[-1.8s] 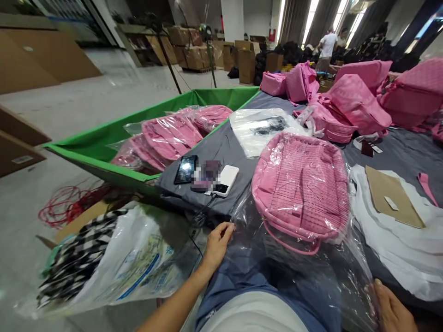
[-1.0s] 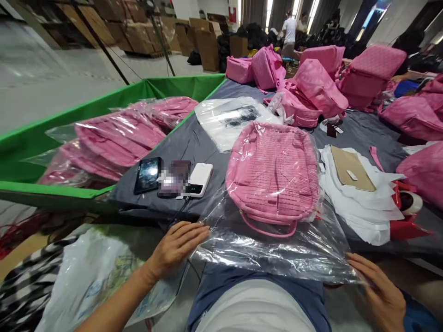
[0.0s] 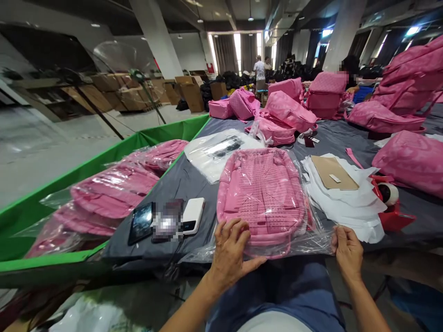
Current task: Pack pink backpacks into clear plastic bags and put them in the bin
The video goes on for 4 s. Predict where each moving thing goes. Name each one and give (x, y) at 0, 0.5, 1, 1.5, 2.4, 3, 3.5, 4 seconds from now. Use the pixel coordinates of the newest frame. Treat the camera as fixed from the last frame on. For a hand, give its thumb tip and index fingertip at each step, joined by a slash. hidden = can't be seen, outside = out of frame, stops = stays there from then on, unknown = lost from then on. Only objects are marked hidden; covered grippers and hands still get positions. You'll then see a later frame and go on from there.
pink backpack in clear plastic bag: (262, 198) (262, 194) (261, 197) (251, 196) (253, 197) (257, 196) stops
left hand: (264, 254)/(251, 235) (252, 226)/(251, 234) (255, 226)/(252, 238) (255, 228)/(249, 238) (253, 228)/(247, 238) (254, 222)/(250, 233) (255, 222)/(251, 233) (253, 235)/(251, 231)
right hand: (336, 225)/(334, 229) (340, 223)/(338, 228) (329, 214)/(331, 223) (418, 223)/(422, 232) (411, 220)/(418, 234) (332, 243)/(341, 250) (288, 207)/(295, 201) (275, 225)/(290, 224)

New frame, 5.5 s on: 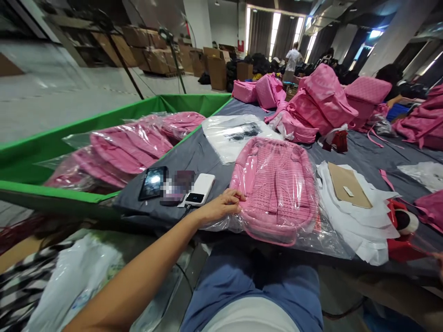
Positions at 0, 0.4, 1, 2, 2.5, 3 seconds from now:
pink backpack in clear plastic bag: (274, 189) (276, 190) (273, 186) (277, 189) (292, 177) (222, 10)
left hand: (242, 210)/(234, 215) (240, 210)/(234, 214) (239, 210)/(238, 214) (236, 180)/(234, 186) (270, 197)/(260, 173) (224, 153)/(231, 151)

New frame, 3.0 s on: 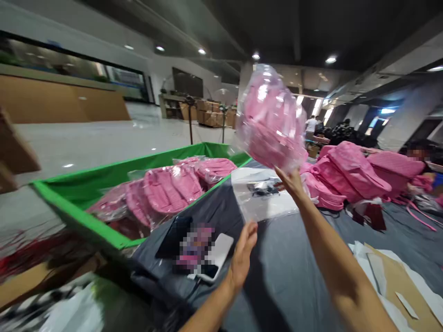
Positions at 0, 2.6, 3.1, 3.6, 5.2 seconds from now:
pink backpack in clear plastic bag: (270, 120) (241, 162) stops
pink backpack: (356, 169) (298, 322) (296, 306) (285, 303) (286, 305)
left hand: (256, 236)/(259, 225) (270, 257)/(261, 241) (271, 216)/(265, 217) (267, 217)/(260, 223) (274, 200)/(270, 212)

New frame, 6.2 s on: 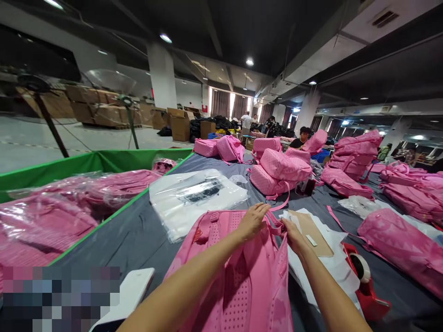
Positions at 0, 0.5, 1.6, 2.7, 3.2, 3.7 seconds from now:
pink backpack: (234, 277) (228, 312) (228, 281) (236, 308) (239, 289) (243, 277)
left hand: (263, 221)/(272, 212) (245, 326)/(244, 331) (214, 207)/(211, 214) (217, 238)/(215, 244) (208, 253)/(209, 239) (143, 260)/(143, 245)

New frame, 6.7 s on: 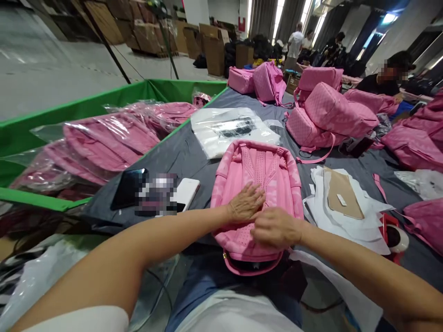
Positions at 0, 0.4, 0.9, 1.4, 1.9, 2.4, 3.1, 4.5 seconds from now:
pink backpack: (258, 201) (256, 201) (255, 224) (253, 210) (247, 185) (250, 179) (250, 214) (250, 214)
clear plastic bag with black print: (232, 130) (232, 130) (232, 130) (232, 130) (232, 130) (236, 130) (252, 137) (251, 177)
left hand: (263, 217)/(265, 205) (259, 205)/(263, 191) (260, 251)/(261, 212) (270, 187)/(263, 169) (264, 190)/(260, 170) (260, 188)/(257, 165) (249, 180)/(252, 177) (237, 208)/(230, 213)
right hand: (253, 236)/(252, 232) (247, 241)/(245, 241) (256, 207)/(254, 205) (259, 177)/(257, 170) (233, 145)/(235, 143) (237, 138)/(239, 141) (264, 155)/(269, 159) (248, 199)/(255, 207)

